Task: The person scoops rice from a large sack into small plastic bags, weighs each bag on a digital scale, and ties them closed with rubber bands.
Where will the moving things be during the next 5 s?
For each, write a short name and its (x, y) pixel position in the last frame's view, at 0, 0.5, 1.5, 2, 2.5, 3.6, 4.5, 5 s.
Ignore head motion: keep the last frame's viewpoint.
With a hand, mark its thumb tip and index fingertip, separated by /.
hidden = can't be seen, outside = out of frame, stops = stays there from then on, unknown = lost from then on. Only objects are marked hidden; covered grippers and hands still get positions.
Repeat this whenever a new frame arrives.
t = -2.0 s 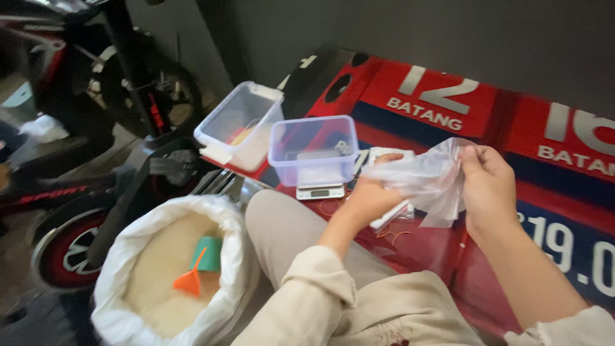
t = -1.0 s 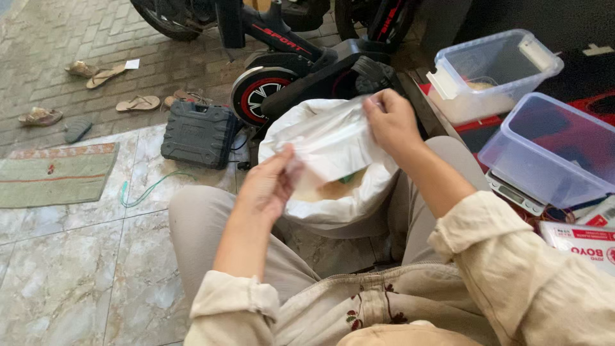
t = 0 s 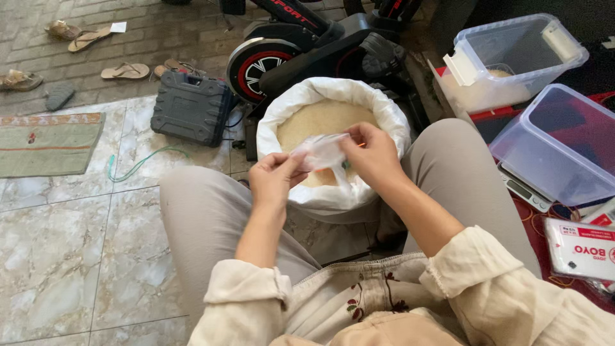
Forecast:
small clear plastic bag: (322, 157) (317, 150) (310, 166) (308, 160) (306, 171) (298, 161) (293, 172) (305, 169)
green plastic cup: (346, 164) (346, 164) (346, 164) (346, 164) (346, 164) (346, 164) (347, 146) (352, 132)
orange plastic scoop: (321, 172) (321, 172) (321, 172) (321, 172) (321, 172) (331, 102) (330, 94) (330, 94)
left hand: (300, 152)/(298, 157) (284, 147)/(278, 149) (300, 152)/(304, 158) (277, 140)/(287, 147) (292, 148)/(299, 160) (274, 137)/(282, 142) (270, 150)/(280, 155) (280, 145)/(291, 152)
right hand: (341, 142)/(345, 138) (332, 160)/(335, 155) (329, 146)/(319, 151) (330, 134)/(328, 138) (308, 185)/(313, 167) (355, 108)/(353, 106) (343, 165)/(359, 154) (351, 155)/(357, 138)

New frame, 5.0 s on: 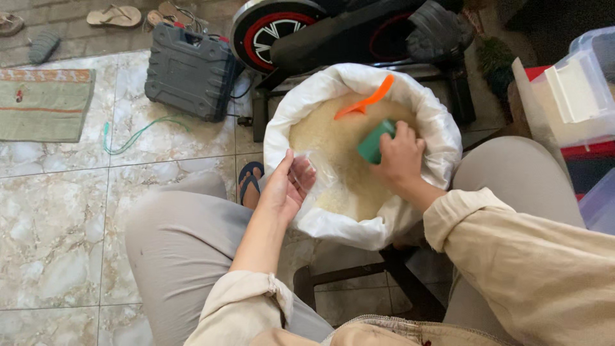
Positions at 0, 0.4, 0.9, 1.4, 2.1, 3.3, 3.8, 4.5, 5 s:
small clear plastic bag: (315, 183) (321, 177) (320, 168) (324, 164) (334, 163) (347, 177) (345, 175) (338, 171) (327, 167)
green plastic cup: (378, 142) (348, 180) (356, 155) (372, 146) (373, 150) (381, 152) (376, 147) (369, 145) (373, 128)
left hand: (288, 151)/(301, 160) (294, 144)/(301, 154) (295, 137)/(297, 151) (300, 136)/(305, 141) (310, 131)/(318, 135) (330, 144)/(337, 151) (328, 140)/(342, 143) (320, 136)/(333, 135) (307, 140)/(320, 138)
right hand: (371, 165)/(381, 146) (350, 198)/(362, 177) (369, 149)/(366, 156) (383, 139)/(401, 142) (369, 153)/(405, 145) (362, 165)/(404, 154) (360, 163)/(399, 146) (355, 171)/(387, 142) (370, 144)/(385, 115)

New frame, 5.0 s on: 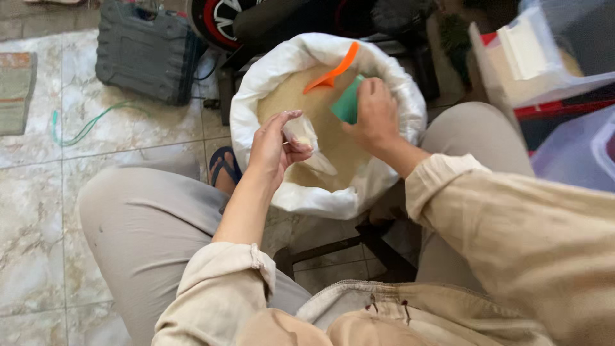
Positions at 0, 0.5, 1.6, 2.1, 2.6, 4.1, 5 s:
small clear plastic bag: (306, 142) (303, 148) (316, 142) (321, 150) (320, 161) (296, 142) (314, 143)
green plastic cup: (350, 101) (340, 150) (341, 104) (340, 97) (324, 103) (333, 153) (336, 92)
left hand: (285, 115)/(299, 113) (285, 116)/(299, 115) (286, 110)/(300, 104) (295, 106)/(312, 104) (294, 107)/(313, 113) (272, 110)/(288, 106) (288, 102)/(305, 101)
right hand: (348, 121)/(361, 90) (345, 168)/(346, 133) (339, 111)/(382, 85) (329, 124)/(371, 86) (324, 138)/(345, 93) (337, 147)/(355, 137) (323, 110)/(372, 68)

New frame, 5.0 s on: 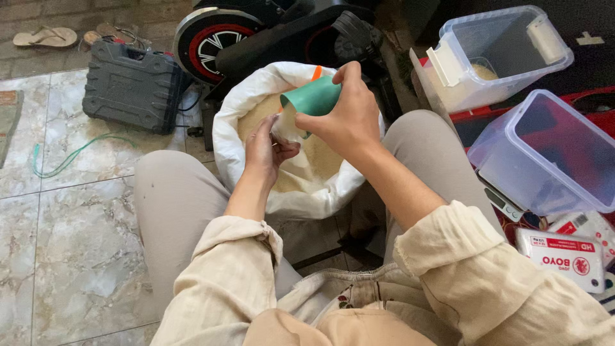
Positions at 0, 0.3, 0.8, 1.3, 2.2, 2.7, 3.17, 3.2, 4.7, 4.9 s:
small clear plastic bag: (295, 152) (297, 157) (298, 162) (298, 164) (282, 155) stops
green plastic cup: (311, 102) (307, 104) (301, 103) (294, 102) (308, 176) (313, 172) (320, 136) (321, 134) (314, 148) (315, 183)
left hand: (270, 116)/(285, 116) (273, 119)/(286, 117) (282, 121)/(289, 119) (281, 121)/(290, 118) (270, 122)/(278, 122) (267, 123)/(275, 123) (267, 124)/(275, 121) (266, 124)/(275, 121) (264, 117)/(275, 116) (265, 117)/(277, 117)
right hand: (301, 117)/(339, 82) (299, 125)/(332, 87) (295, 126)/(327, 88) (296, 131)/(312, 88) (316, 194)/(317, 160) (312, 182)/(326, 155) (324, 133)/(354, 123) (326, 130)/(355, 121) (310, 146)/(339, 137) (308, 153)/(325, 149)

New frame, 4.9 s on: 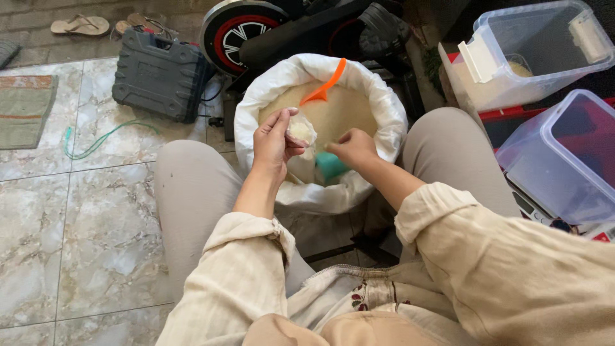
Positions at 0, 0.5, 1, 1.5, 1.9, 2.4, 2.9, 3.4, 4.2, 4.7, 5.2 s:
small clear plastic bag: (302, 146) (303, 146) (311, 144) (362, 128) (377, 136) (379, 142) (382, 142) (387, 140) (394, 143) (396, 149) (399, 150)
left hand: (285, 110)/(296, 111) (278, 112)/(289, 115) (296, 98)/(308, 105) (344, 81)/(354, 92) (358, 90)/(366, 100) (360, 93)/(366, 103) (365, 91)/(370, 101) (370, 90)/(374, 101) (376, 91)/(381, 102) (381, 96)/(386, 108) (384, 100)/(391, 111)
right hand: (326, 148)/(343, 143) (320, 127)/(323, 133) (339, 114)/(343, 122) (388, 95)/(387, 103) (418, 100)/(414, 106) (514, 220)/(505, 195) (506, 241)/(487, 198) (500, 242)/(484, 199) (529, 227)/(523, 218) outside (612, 233)/outside

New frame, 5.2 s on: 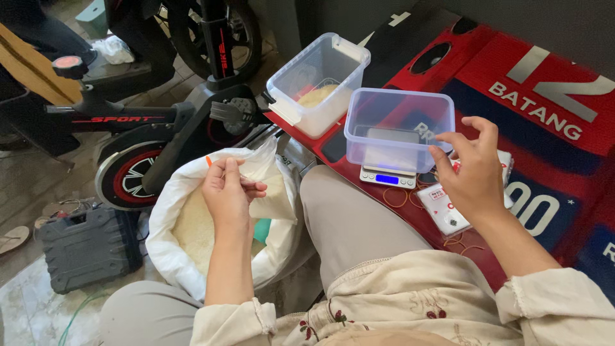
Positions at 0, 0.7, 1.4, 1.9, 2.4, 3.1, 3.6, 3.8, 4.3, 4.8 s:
small clear plastic bag: (268, 185) (271, 186) (277, 190) (259, 184) (254, 174) (367, 107) (471, 80) (463, 76) (468, 84) (482, 82)
left hand: (231, 160)/(243, 163) (235, 158)/(246, 162) (256, 145)/(267, 154) (255, 182)/(232, 162) (236, 154)/(248, 159) (297, 114)/(305, 110) (338, 126)/(336, 124) (353, 122)/(344, 113) (357, 135)/(342, 124) (355, 137)/(352, 125)
right hand: (431, 151)/(438, 141) (429, 156)/(435, 148) (273, 182)/(269, 166) (264, 157)/(269, 167) (251, 163)/(249, 154) (399, 90)/(380, 94) (500, 61)/(477, 69) (495, 53)/(472, 68) (503, 66)/(481, 71) (526, 63)/(502, 67)

